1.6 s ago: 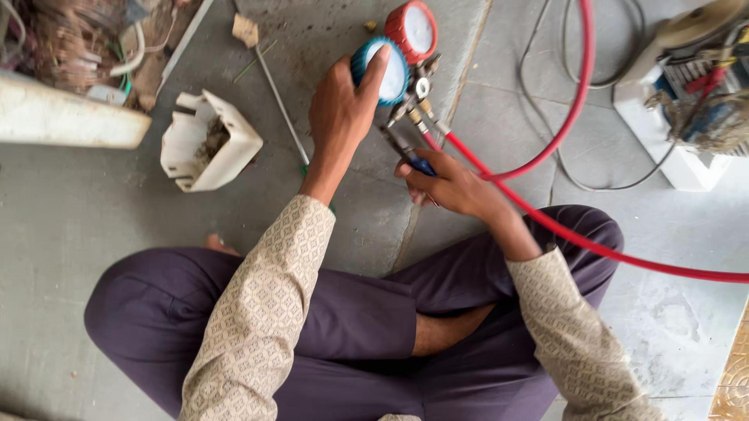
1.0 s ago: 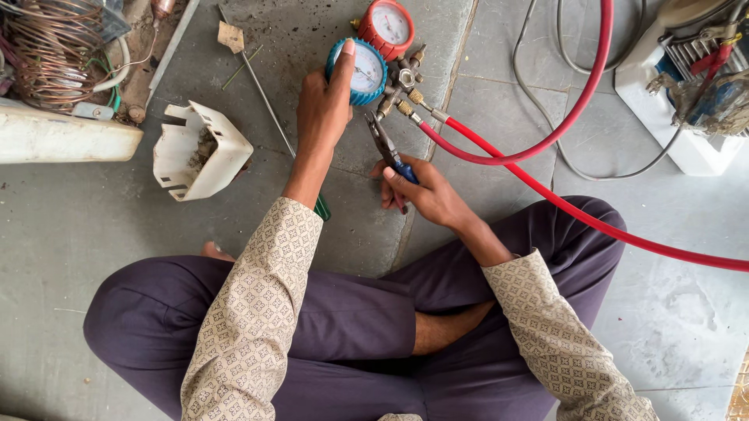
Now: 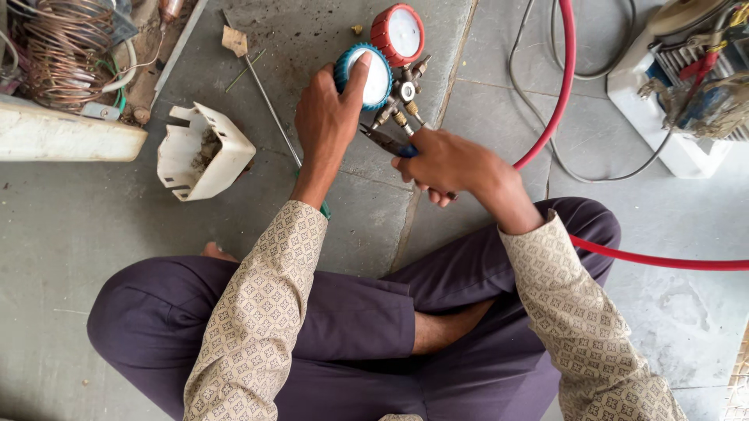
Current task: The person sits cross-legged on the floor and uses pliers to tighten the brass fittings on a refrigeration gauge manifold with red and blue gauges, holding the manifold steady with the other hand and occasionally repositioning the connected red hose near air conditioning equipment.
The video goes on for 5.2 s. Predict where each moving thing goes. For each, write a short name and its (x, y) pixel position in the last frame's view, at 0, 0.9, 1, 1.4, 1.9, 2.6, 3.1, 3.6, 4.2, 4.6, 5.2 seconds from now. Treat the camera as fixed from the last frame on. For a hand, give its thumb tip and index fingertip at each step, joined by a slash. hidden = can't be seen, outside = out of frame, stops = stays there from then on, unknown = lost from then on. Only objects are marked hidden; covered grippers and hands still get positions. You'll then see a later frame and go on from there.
pliers with blue and red handles: (393, 146) (385, 161) (385, 162) (390, 161) (394, 149) (379, 164) (379, 162) (393, 153) (386, 162) (384, 161) (371, 167)
left hand: (366, 58)/(350, 77) (354, 56)/(351, 77) (355, 57)/(352, 78) (360, 56)/(349, 75) (364, 59)/(349, 76) (345, 49)/(343, 101) (352, 51)/(343, 83) (365, 56)/(354, 81) (346, 49)/(349, 96) (348, 47)/(350, 93) (355, 41)/(355, 87)
right hand: (396, 164)/(418, 181) (376, 170)/(387, 191) (376, 170)/(390, 192) (380, 170)/(394, 188) (394, 164)/(412, 180) (370, 177)/(363, 186) (371, 174)/(383, 190) (391, 169)/(402, 183) (382, 175)/(365, 173) (377, 173)/(374, 187) (360, 172)/(353, 188)

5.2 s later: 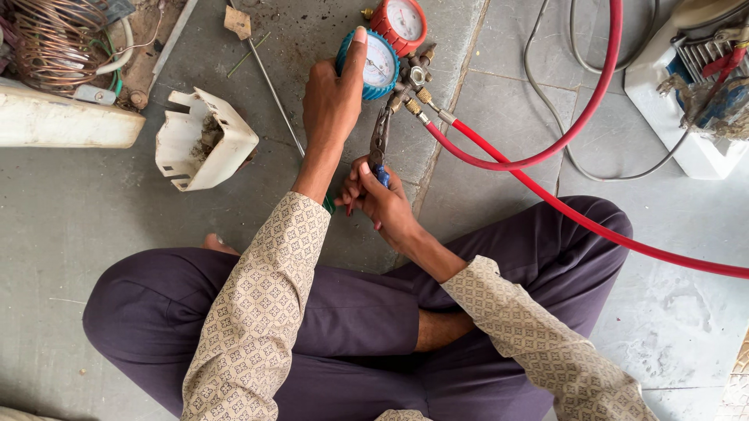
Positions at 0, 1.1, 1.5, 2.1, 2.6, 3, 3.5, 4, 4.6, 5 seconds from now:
pliers with blue and red handles: (377, 159) (399, 155) (385, 156) (382, 152) (404, 135) (390, 153) (381, 156) (378, 156) (398, 151) (407, 133)
left hand: (364, 26)/(362, 75) (366, 27)/(358, 67) (360, 24)/(355, 87) (363, 21)/(359, 82) (375, 27)/(352, 59) (368, 23)/(360, 69) (372, 24)/(365, 74) (372, 23)/(365, 71) (373, 21)/(353, 60) (372, 23)/(348, 64)
right hand: (365, 164)/(358, 180) (389, 160)/(380, 173) (375, 163)/(363, 172) (370, 156)/(369, 180) (399, 149)/(423, 168) (383, 158)/(368, 169) (375, 159)/(351, 156) (370, 161)/(349, 151) (383, 155)/(394, 179) (399, 147)/(425, 171)

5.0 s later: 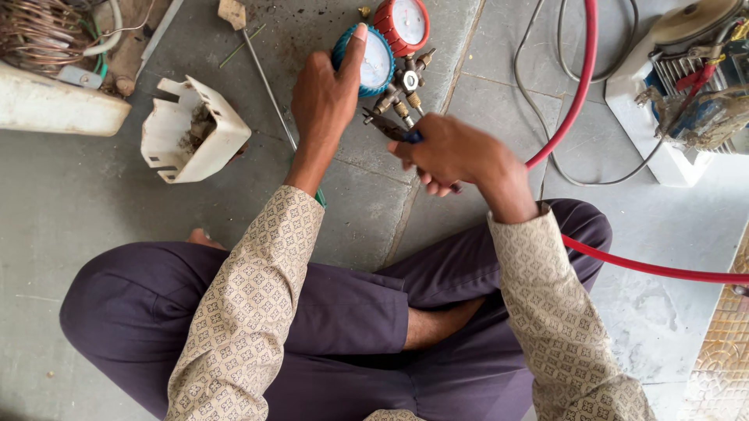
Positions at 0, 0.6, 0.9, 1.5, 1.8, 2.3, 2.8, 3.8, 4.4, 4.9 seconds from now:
pliers with blue and red handles: (399, 133) (376, 155) (373, 154) (368, 166) (365, 160) (364, 157) (370, 153) (376, 157) (368, 150) (372, 147)
left hand: (369, 22)/(341, 62) (360, 26)/(354, 88) (363, 20)/(352, 91) (359, 15)/(341, 87) (359, 17)/(338, 86) (358, 18)/(339, 87) (359, 12)/(334, 60) (360, 19)/(339, 76) (354, 15)/(333, 86) (360, 19)/(338, 77)
right hand: (391, 147)/(415, 171) (369, 161)/(351, 162) (365, 160)/(347, 156) (354, 172)/(340, 152) (355, 168)/(343, 140) (355, 163)/(339, 168) (362, 161)/(370, 186) (369, 165)/(353, 171) (360, 157)/(338, 150) (361, 151)/(362, 175)

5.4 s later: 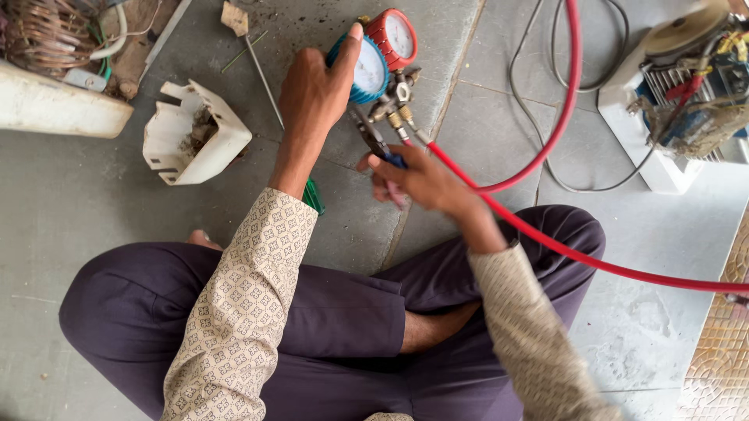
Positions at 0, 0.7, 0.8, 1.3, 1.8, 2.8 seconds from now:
pliers with blue and red handles: (382, 151) (367, 162) (367, 162) (360, 157) (395, 147) (360, 157)
left hand: (364, 27)/(333, 68) (358, 28)/(337, 94) (358, 26)/(335, 95) (357, 23)/(332, 93) (366, 29)/(332, 66) (355, 25)/(336, 94)
right hand: (371, 158)/(365, 175) (359, 166)/(347, 179) (358, 166)/(345, 178) (349, 157)/(336, 172) (381, 161)/(410, 181) (350, 160)/(335, 170)

